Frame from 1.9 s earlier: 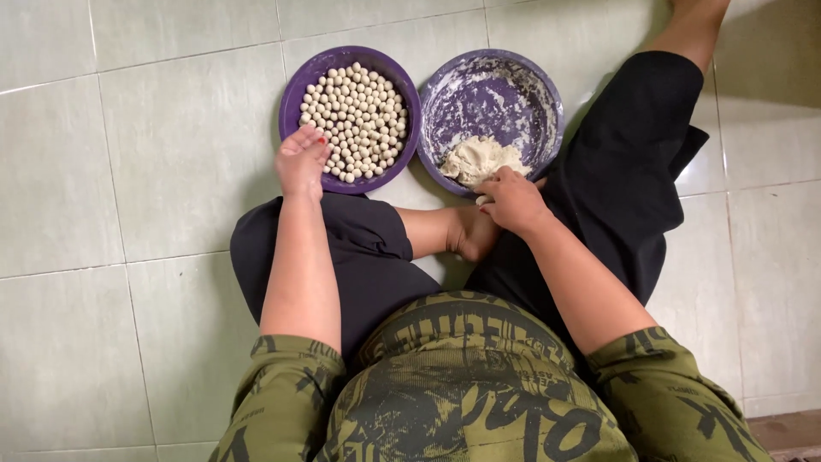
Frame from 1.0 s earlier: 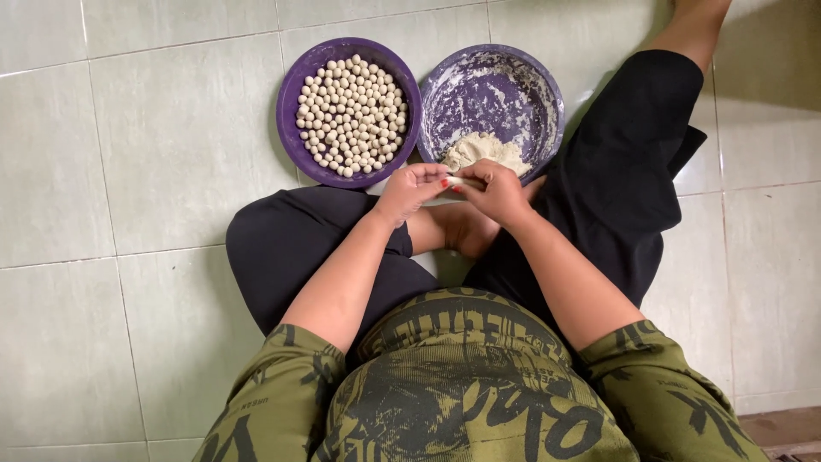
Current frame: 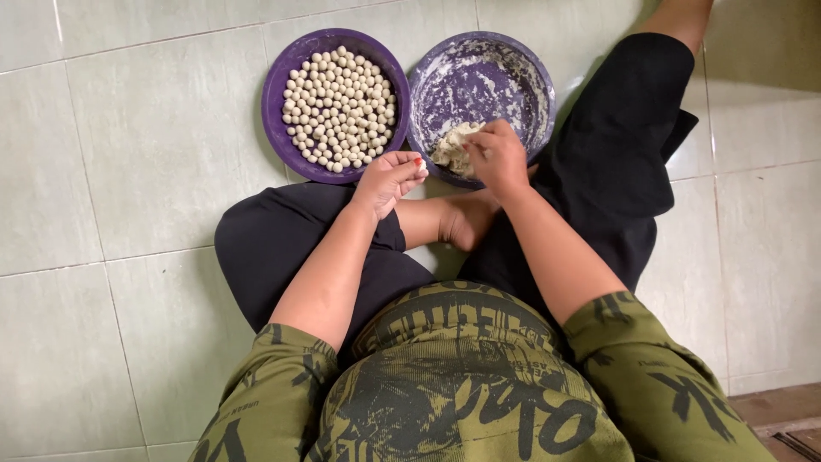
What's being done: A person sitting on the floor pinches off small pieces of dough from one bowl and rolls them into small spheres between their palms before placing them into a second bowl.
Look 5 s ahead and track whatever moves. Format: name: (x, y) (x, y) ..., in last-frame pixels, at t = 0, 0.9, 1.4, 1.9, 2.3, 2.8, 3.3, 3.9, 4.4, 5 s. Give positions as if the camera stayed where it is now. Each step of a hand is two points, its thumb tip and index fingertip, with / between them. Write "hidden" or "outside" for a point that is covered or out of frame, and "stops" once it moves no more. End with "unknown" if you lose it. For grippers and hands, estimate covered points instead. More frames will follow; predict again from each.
short dough strip: (472, 142) (496, 180) stops
left hand: (422, 166)/(420, 158) (399, 144)/(432, 139) (402, 154)/(424, 134) (411, 155)/(423, 119) (403, 157)/(413, 122) (418, 157)/(426, 120) (412, 157)/(426, 120) (421, 160)/(429, 124) (419, 167)/(419, 125) (409, 161)/(416, 121)
right hand: (468, 152)/(469, 146) (434, 176)/(422, 155) (488, 158)/(465, 109) (478, 176)/(469, 138) (504, 170)/(478, 114) (479, 185)/(462, 129) (519, 173)/(467, 130) (524, 181)/(460, 138) (500, 189)/(478, 141) (478, 176)/(497, 135)

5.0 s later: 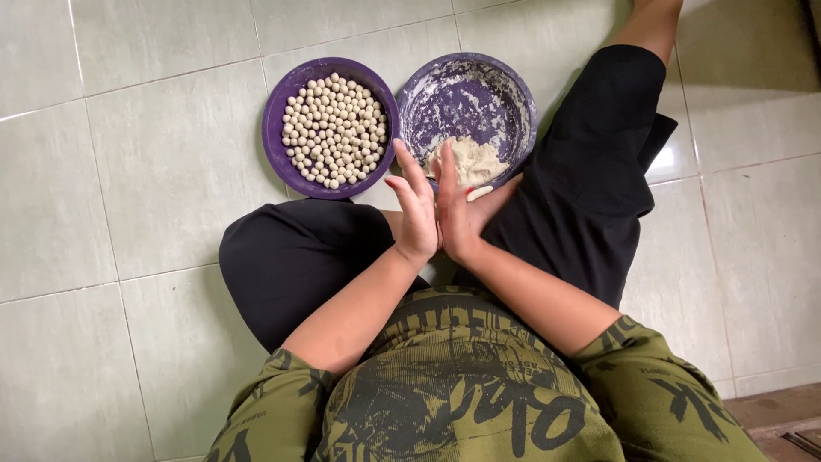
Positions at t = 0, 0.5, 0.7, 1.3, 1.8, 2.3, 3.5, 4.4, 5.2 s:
short dough strip: (480, 193) (480, 193) (480, 193) (474, 194) (471, 195) (438, 190) hidden hidden hidden
small dough piece: hidden hidden hidden hidden hidden hidden (413, 197) (427, 189) (433, 200)
left hand: (398, 177)/(404, 139) (400, 175)/(409, 139) (414, 181)/(419, 143) (403, 165)/(426, 173) (262, 143)/(274, 136) (423, 192)/(421, 177) (415, 192)/(413, 185) (427, 184)/(424, 180) (422, 171)/(438, 163)
right hand: (467, 189)/(484, 149) (503, 183)/(463, 146) (484, 174)/(469, 127) (430, 180)/(426, 151) (474, 204)/(473, 192) (445, 197)/(445, 185) (453, 184)/(456, 177) (426, 196)/(426, 184) (449, 199)/(407, 151)

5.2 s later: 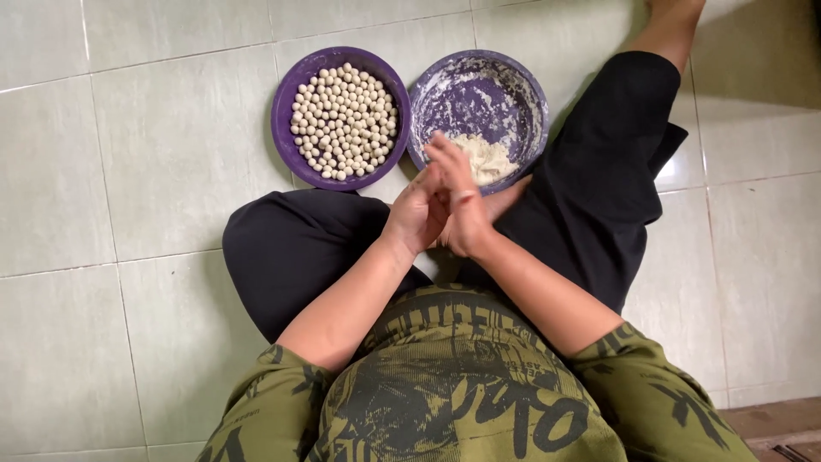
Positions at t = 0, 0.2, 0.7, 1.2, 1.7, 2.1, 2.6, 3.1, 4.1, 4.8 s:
left hand: (433, 166)/(450, 158) (449, 180)/(463, 150) (409, 167)/(453, 140) (432, 179)/(439, 139) (425, 169)/(430, 131) (438, 167)/(430, 129) (410, 169)/(422, 124) (416, 170)/(432, 130) (410, 164)/(426, 124) (418, 165)/(433, 133)
right hand: (463, 195)/(421, 144) (488, 172)/(451, 125) (492, 183)/(468, 125) (482, 192)/(460, 137) (467, 197)/(448, 145) (470, 191)/(454, 143) (497, 171)/(474, 128) (496, 158)/(475, 113) (490, 167)/(472, 119) (442, 171)/(443, 125)

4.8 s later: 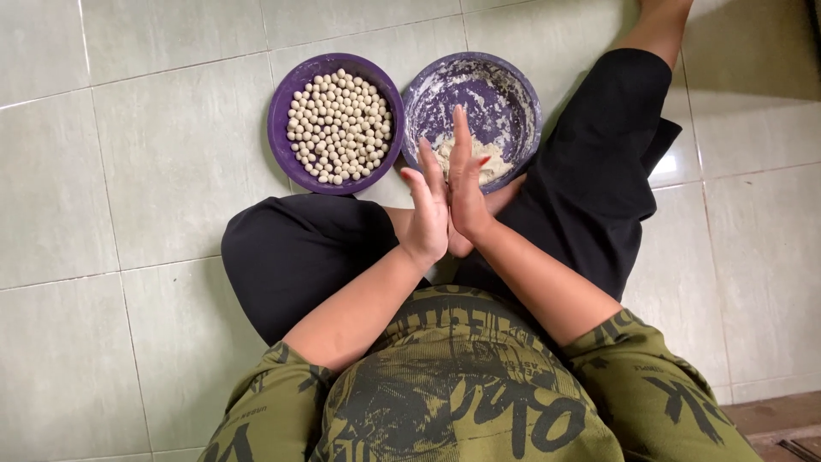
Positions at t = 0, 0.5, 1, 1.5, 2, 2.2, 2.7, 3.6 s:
short dough strip: hidden hidden (421, 196) (424, 189) (427, 183) (430, 178) (437, 180) hidden
left hand: (411, 168)/(426, 136) (406, 161)/(415, 169) (301, 142)/(302, 142) (418, 199)/(418, 194) (430, 192)/(428, 177) (429, 183)/(429, 174) (431, 182)/(428, 175) (425, 164)/(426, 167)
right hand: (436, 174)/(436, 128) (440, 167)/(443, 139) (457, 158)/(459, 162) (470, 151)/(463, 151) (435, 193)/(434, 173) (433, 187)/(435, 177) (433, 188)/(434, 176) (458, 174)/(461, 161)

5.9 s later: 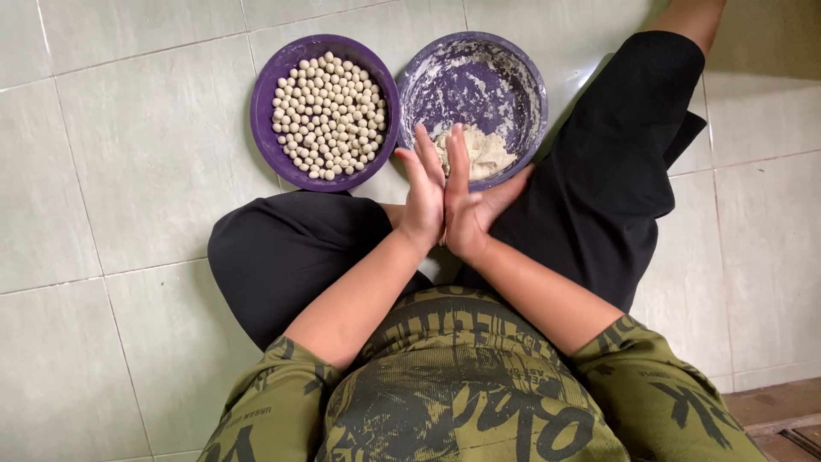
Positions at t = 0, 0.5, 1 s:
right hand: (502, 167)/(479, 111) (504, 147)/(477, 102) (490, 160)/(477, 103)

